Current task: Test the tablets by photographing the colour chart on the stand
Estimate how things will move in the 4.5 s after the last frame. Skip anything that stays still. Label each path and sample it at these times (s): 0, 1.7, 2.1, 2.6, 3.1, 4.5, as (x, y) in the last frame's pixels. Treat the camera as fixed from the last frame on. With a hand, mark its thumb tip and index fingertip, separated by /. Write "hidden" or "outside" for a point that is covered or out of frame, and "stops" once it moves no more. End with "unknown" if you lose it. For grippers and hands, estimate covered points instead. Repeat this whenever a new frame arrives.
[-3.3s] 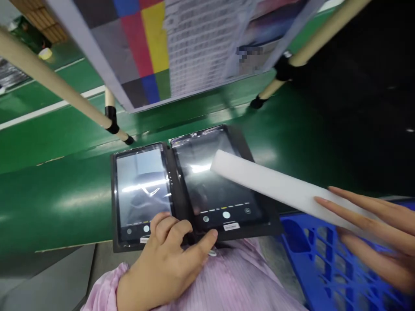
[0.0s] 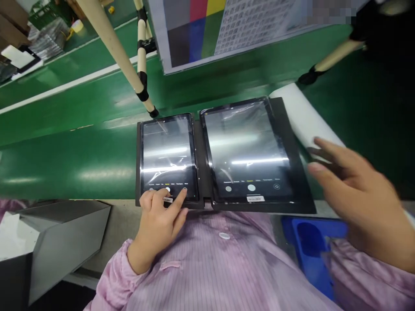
black tablet: (167, 157) (270, 87) (255, 96) (251, 93) (239, 148) (158, 171)
black tablet: (246, 153) (246, 153) (246, 153) (246, 153) (246, 153) (266, 146)
white foam strip: (331, 151) (356, 169) stops
left hand: (181, 208)/(185, 193) (154, 192)/(154, 149) (238, 192)/(145, 149) (220, 199)/(151, 145) (156, 181)/(141, 148) (272, 211)/(243, 164)
right hand: (305, 164)/(314, 139) (349, 143)/(285, 114) unknown

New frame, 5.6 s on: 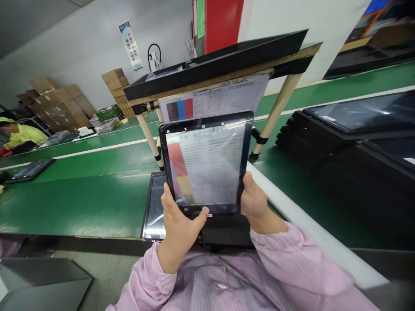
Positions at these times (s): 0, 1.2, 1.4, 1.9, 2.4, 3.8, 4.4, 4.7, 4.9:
black tablet: (206, 166) (220, 190) (226, 198) (222, 205) (223, 209) (230, 215) (223, 208) stops
left hand: (204, 207)/(162, 184) (187, 199)/(183, 189) (198, 204)/(195, 194) (207, 232)/(199, 206) (217, 254)/(204, 203) (230, 175)/(237, 176) (207, 171)/(218, 165) (158, 199)/(167, 193) (153, 205)/(162, 198)

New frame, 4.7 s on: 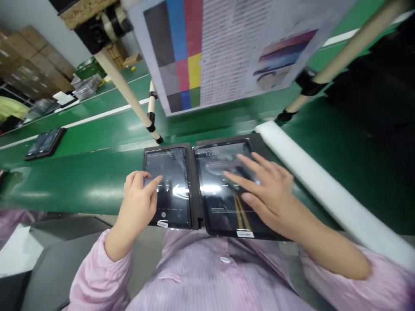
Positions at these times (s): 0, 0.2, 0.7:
left hand: (151, 187)/(162, 177) (147, 190)/(157, 180) (157, 196)/(166, 187)
right hand: (241, 190)/(223, 177) (257, 188)/(238, 170) (268, 196)/(250, 185)

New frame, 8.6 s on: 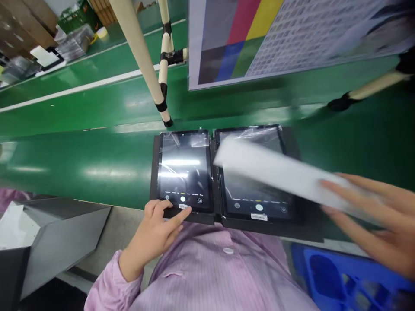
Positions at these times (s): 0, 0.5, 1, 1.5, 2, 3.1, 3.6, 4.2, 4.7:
white foam strip: hidden hidden hidden (404, 228) outside hidden (411, 224) stops
black tablet: (185, 171) (185, 171) (185, 171) (185, 171) (185, 171) (185, 171) (185, 171) (180, 170) (216, 171)
black foam tray: (216, 180) (216, 180) (216, 180) (216, 180) (216, 180) (216, 180) (226, 180) outside outside
left hand: (175, 221)/(187, 209) (177, 212)/(182, 201) (169, 213)/(174, 205) (257, 229)/(270, 221) (267, 223)/(274, 211) (193, 217)/(200, 205) (173, 203)/(153, 172) (153, 182)/(158, 174) (161, 235)/(162, 194)

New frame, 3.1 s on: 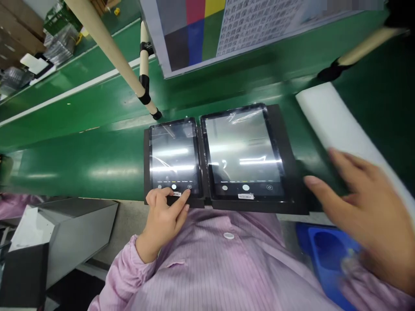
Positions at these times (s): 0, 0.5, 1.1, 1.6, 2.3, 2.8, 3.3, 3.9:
black tablet: (174, 157) (174, 157) (170, 160) (191, 154) (241, 114) (242, 114) (227, 166) (175, 168)
black foam tray: (203, 162) (208, 163) outside stops
left hand: (183, 202)/(189, 190) (167, 192)/(145, 165) (142, 173)/(149, 166) (138, 214)/(141, 180) (244, 213)/(145, 164) (243, 227)/(149, 165) (153, 205)/(138, 160) (141, 186)/(138, 165)

